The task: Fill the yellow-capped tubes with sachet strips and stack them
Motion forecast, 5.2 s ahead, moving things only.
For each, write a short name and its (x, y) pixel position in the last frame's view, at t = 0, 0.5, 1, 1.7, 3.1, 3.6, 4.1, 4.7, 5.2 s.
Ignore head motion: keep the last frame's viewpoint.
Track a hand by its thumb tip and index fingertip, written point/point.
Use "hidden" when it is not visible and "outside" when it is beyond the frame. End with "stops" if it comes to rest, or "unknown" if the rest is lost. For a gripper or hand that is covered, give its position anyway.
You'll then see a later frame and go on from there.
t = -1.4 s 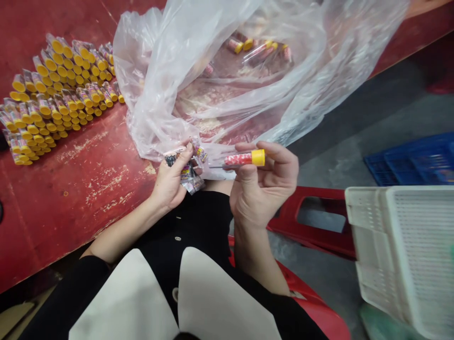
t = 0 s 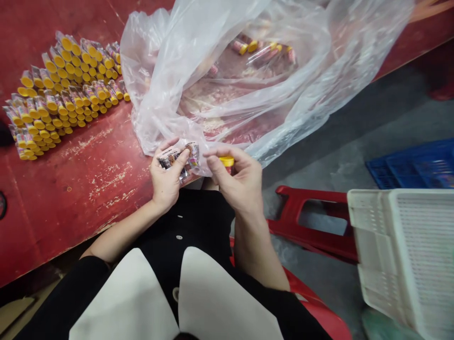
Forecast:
bunch of printed sachet strips: (178, 159) (170, 158) (172, 154) (172, 157) (177, 173) (172, 173) (178, 181) (142, 169) (94, 174)
yellow-capped clear tube: (219, 163) (211, 166) (201, 158) (217, 161) (229, 165) (205, 174) (199, 166) (150, 152) (86, 95)
left hand: (191, 151)/(178, 140) (186, 149)/(173, 137) (186, 148)/(173, 133) (184, 145)/(169, 138) (191, 150)/(182, 151) (191, 154)/(178, 142) (206, 172)/(184, 144) (158, 157)/(142, 137) (98, 158)/(94, 156)
right hand: (201, 157)/(203, 160) (194, 161)/(197, 166) (187, 155)/(188, 160) (216, 158)/(212, 142) (226, 168)/(240, 154) (213, 190)/(213, 179) (211, 182)/(211, 169) (164, 161)/(158, 156) (97, 102)/(89, 95)

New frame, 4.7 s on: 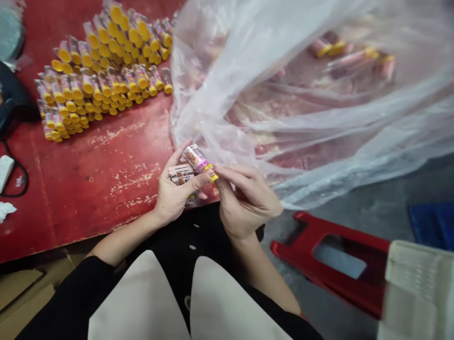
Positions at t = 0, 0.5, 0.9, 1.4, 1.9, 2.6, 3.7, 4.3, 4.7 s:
bunch of printed sachet strips: (184, 179) (122, 169) (160, 164) (216, 167) (212, 168) (229, 182) (138, 156) (210, 139) (207, 161)
yellow-capped clear tube: (201, 163) (130, 76) hidden hidden hidden hidden hidden hidden hidden
yellow-capped clear tube: hidden hidden hidden (272, 173) (274, 194) (263, 186) hidden hidden hidden
left hand: (213, 174)/(189, 141) (130, 153)/(124, 149) (171, 145)/(165, 152) (245, 147)/(220, 152) (238, 144)/(216, 155) (278, 187)/(241, 159) (144, 137)/(142, 140) (235, 105)/(214, 122) (225, 125)/(215, 145)
right hand: (217, 179)/(215, 173) (141, 87)/(133, 76) (315, 48)/(347, 46) (240, 160)/(239, 159) (259, 199)/(295, 167) (269, 207)/(287, 183) (290, 40)/(279, 30) (295, 90)/(294, 96) unknown

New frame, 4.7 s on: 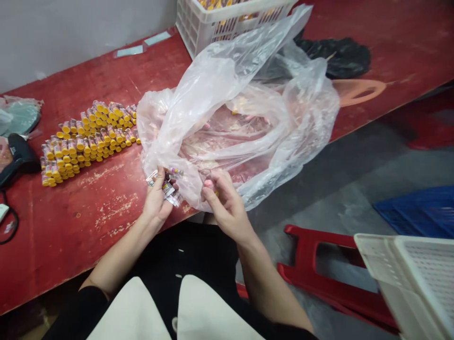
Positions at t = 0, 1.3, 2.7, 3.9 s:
bunch of printed sachet strips: (163, 185) (164, 183) (180, 181) (180, 195)
yellow-capped clear tube: hidden (205, 195) (233, 196) (212, 202)
left hand: (166, 161)/(167, 174) (173, 166)/(172, 175) (183, 165)/(185, 176) (192, 182)/(192, 186)

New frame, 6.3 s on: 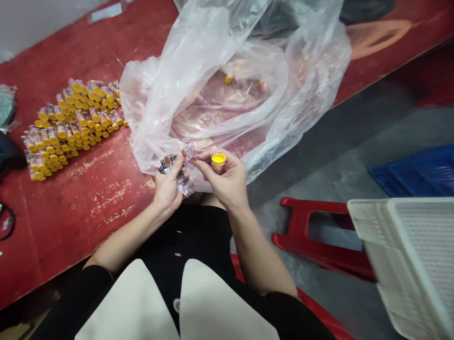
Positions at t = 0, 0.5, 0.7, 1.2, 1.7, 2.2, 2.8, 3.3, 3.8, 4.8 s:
bunch of printed sachet strips: (175, 172) (159, 190) (161, 195) (171, 182) (152, 174) (99, 175) (138, 171) (165, 174) (200, 186) (235, 217)
yellow-capped clear tube: (217, 164) (220, 185) (211, 194) (194, 182) (167, 166) (82, 127) hidden hidden hidden hidden
yellow-capped clear tube: (231, 76) (231, 76) (231, 76) (231, 76) (231, 76) (231, 76) (231, 76) (229, 95) (221, 182) (277, 204)
left hand: (188, 151)/(181, 159) (168, 167)/(163, 173) (170, 171)/(166, 175) (193, 168)/(184, 172) (170, 167)/(160, 155) (89, 159)/(91, 155) (140, 151)/(141, 157) (173, 160)/(170, 159) (223, 171)/(207, 171) (279, 202)/(234, 198)
right hand: (193, 162)/(200, 161) (219, 184)/(207, 175) (216, 200)/(211, 177) (205, 199)/(203, 182) (177, 175)/(173, 170) (91, 128)/(86, 127) (233, 84)/(229, 85) (219, 93)/(219, 94) (206, 181)/(212, 181) (273, 197)/(265, 197)

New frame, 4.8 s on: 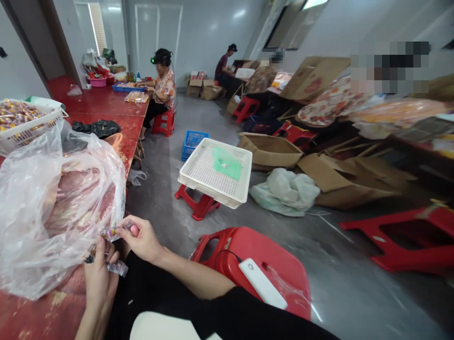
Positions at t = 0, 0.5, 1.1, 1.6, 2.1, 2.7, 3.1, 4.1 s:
bunch of printed sachet strips: (106, 259) (114, 261) (115, 257) (106, 251) (85, 266) (70, 269) (14, 312) outside
yellow-capped clear tube: (131, 229) (142, 231) (147, 222) (142, 213) (123, 233) (102, 248) (55, 275) hidden
left hand: (107, 235)/(105, 248) (116, 238)/(112, 255) (107, 235)/(105, 237) (101, 222)/(104, 238) (78, 239)/(87, 252) (76, 248)/(84, 254) (14, 286)/(35, 281) outside
right hand: (112, 232)/(117, 233) (123, 237)/(131, 235) (145, 232)/(143, 214) (143, 225)/(142, 214) (119, 244)/(112, 233) (104, 252)/(89, 248) (51, 279)/(39, 280) outside/(8, 308)

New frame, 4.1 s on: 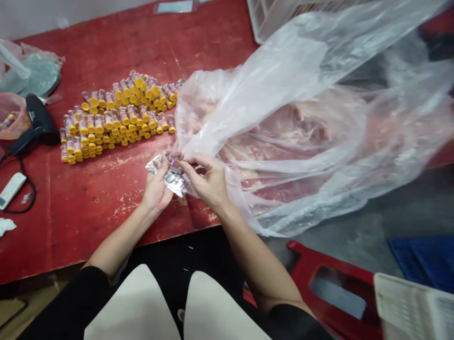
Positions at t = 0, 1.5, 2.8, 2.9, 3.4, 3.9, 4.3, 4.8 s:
bunch of printed sachet strips: (167, 172) (264, 203) (314, 231) (289, 224) (274, 224) (263, 219) (260, 221) (240, 212)
yellow-capped clear tube: hidden (317, 217) hidden outside (328, 270) (377, 271) (348, 261) (284, 233)
left hand: (172, 152)/(171, 155) (321, 205)/(277, 176) (384, 227)/(318, 207) (353, 216)/(299, 200) (335, 235)/(290, 199) (307, 216)/(270, 193) (304, 223)/(271, 200) (290, 221)/(250, 175)
right hand: (178, 161)/(181, 168) (317, 207)/(297, 209) unknown

